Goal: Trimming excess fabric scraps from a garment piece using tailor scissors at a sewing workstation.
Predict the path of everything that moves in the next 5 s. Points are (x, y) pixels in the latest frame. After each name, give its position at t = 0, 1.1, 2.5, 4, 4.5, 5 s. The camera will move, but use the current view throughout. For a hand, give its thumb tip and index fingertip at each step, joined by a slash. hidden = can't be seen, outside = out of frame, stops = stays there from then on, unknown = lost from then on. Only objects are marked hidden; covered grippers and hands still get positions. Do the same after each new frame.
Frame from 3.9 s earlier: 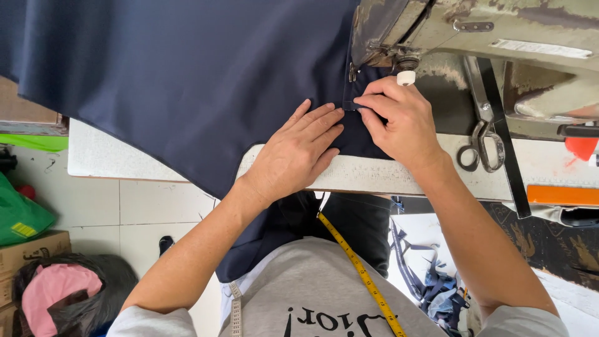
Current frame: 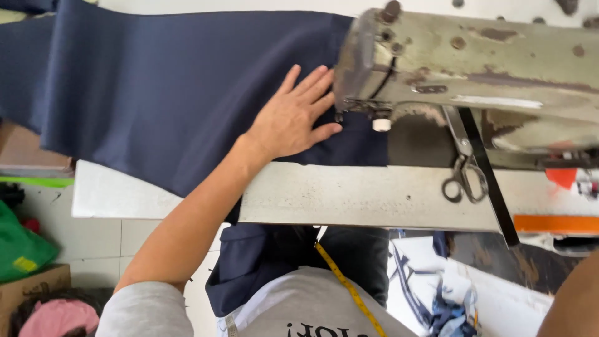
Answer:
navy fabric trouser panel: (197, 94) (127, 147) (98, 149) (121, 160) (112, 160) (111, 167)
metal tailor scissors: (463, 154) (310, 212) (293, 233) (304, 210) (304, 233) (394, 283)
left hand: (340, 129)/(338, 92) (266, 174)/(260, 135) (235, 164)/(235, 169) (272, 143)/(270, 154) (254, 129)/(250, 125) (268, 206)/(247, 192)

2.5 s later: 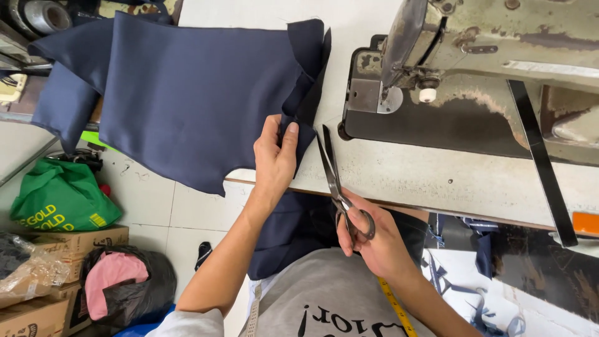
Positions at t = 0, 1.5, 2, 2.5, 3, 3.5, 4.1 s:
navy fabric trouser panel: (187, 98) (201, 112) (197, 108) (191, 119) (193, 124) (191, 123) (212, 109)
metal tailor scissors: (339, 195) (352, 174) (350, 197) (439, 259) (365, 211) (367, 200) (499, 133)
left hand: (293, 126)/(291, 133) (327, 111)/(324, 121) (315, 93)/(311, 89) (317, 170)/(299, 155) (305, 156)/(298, 162) (289, 160)/(287, 167) (318, 142)/(311, 147)
right hand: (351, 210)/(334, 184) (377, 190)/(353, 172) (372, 215)/(350, 198) (471, 279)/(438, 250) (397, 229)/(365, 214) (397, 222)/(369, 201) (483, 160)/(505, 132)

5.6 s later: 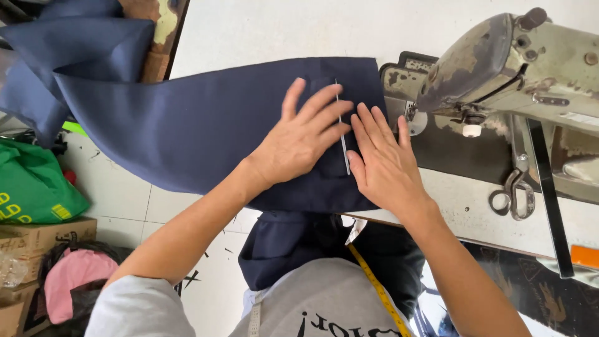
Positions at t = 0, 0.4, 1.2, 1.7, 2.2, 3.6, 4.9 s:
navy fabric trouser panel: (220, 126) (224, 114) (238, 130) (238, 154) (241, 166) (240, 156) (245, 150)
metal tailor scissors: (518, 170) (518, 170) (518, 170) (518, 170) (518, 170) (505, 199) (413, 204)
left hand: (335, 136)/(340, 129) (331, 140)/(348, 139) (350, 134)/(335, 139) (342, 186)/(341, 164) (340, 189)/(342, 188) (356, 155)/(358, 147) (362, 155)/(360, 148)
right hand: (350, 152)/(355, 119) (350, 159)/(359, 122) (350, 159)/(357, 123) (348, 205)/(356, 167) (352, 207)/(355, 186) (475, 172)/(478, 159) (400, 169)/(386, 189)

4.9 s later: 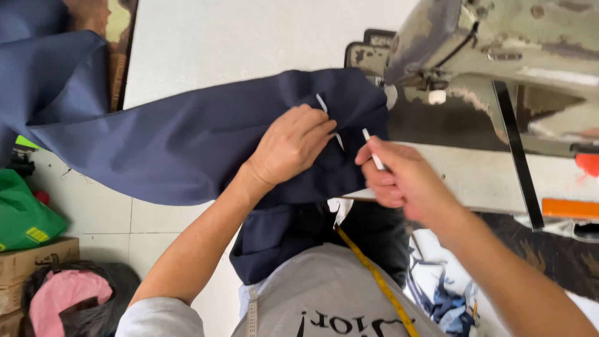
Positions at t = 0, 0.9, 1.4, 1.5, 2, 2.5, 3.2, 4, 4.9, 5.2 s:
navy fabric trouser panel: (215, 140) (281, 128) (294, 112) (294, 110) (288, 120) (289, 121) (289, 121) (290, 121) (294, 141) (287, 135)
metal tailor scissors: (388, 173) (534, 142) (512, 144) (509, 145) (436, 191) (402, 187) (393, 179) (383, 161) (390, 161) (399, 152)
left hand: (335, 132)/(333, 126) (384, 122)/(385, 79) (345, 125)/(356, 121) (344, 123)/(355, 118) (339, 123)/(351, 118) (340, 120)/(349, 116) (337, 123)/(341, 118) (337, 122)/(337, 120) (352, 100)/(348, 98) (342, 99)/(341, 99)
right hand: (373, 141)/(362, 163) (379, 150)/(381, 124) (534, 182)/(531, 159) (539, 187)/(534, 166) (437, 238)/(444, 250) (402, 234)/(435, 243) (394, 227)/(432, 228) (383, 207)/(422, 210) (381, 202)/(428, 204) (398, 186)/(431, 196)

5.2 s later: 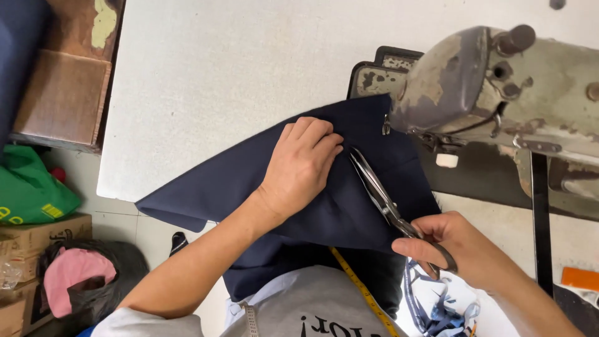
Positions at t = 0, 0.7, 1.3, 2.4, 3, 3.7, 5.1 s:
navy fabric trouser panel: (271, 178) (268, 177) (269, 176) (307, 192) (354, 232) (317, 219) (316, 228)
metal tailor scissors: (395, 215) (408, 191) (408, 192) (513, 194) (509, 183) (412, 187) (399, 199)
left hand: (338, 143)/(337, 141) (336, 148)/(334, 150) (336, 148)/(334, 150) (319, 113)/(317, 88) (314, 180)/(314, 172) (293, 174)/(301, 173) (298, 177)/(302, 171)
right hand: (392, 244)/(427, 262) (421, 237)/(473, 215) (420, 235)/(471, 217) (322, 267)/(334, 279) (492, 155)/(504, 146) (351, 177)/(367, 174) (343, 171)/(356, 177)

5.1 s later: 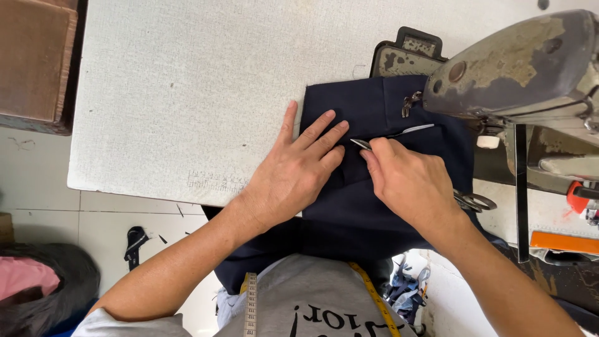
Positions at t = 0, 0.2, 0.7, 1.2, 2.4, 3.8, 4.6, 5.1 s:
navy fabric trouser panel: (356, 211) (363, 214) (216, 109) (190, 44) (366, 95) (369, 109) (359, 105) (364, 117)
metal tailor scissors: (426, 178) (456, 203) (502, 210) (502, 212) (505, 207) stops
left hand: (334, 158)/(337, 153) (355, 168)/(340, 156) (178, 3)/(125, 0) outside (364, 137)/(374, 89) (347, 167)/(338, 162) (341, 170)/(329, 165) (329, 202)/(336, 175)
right hand: (368, 153)/(382, 159) (410, 168)/(416, 161) (478, 174)/(484, 162) (479, 178)/(488, 161) (398, 233)/(405, 207) (336, 240)/(345, 214) (328, 224)/(343, 190) (319, 236)/(335, 178)

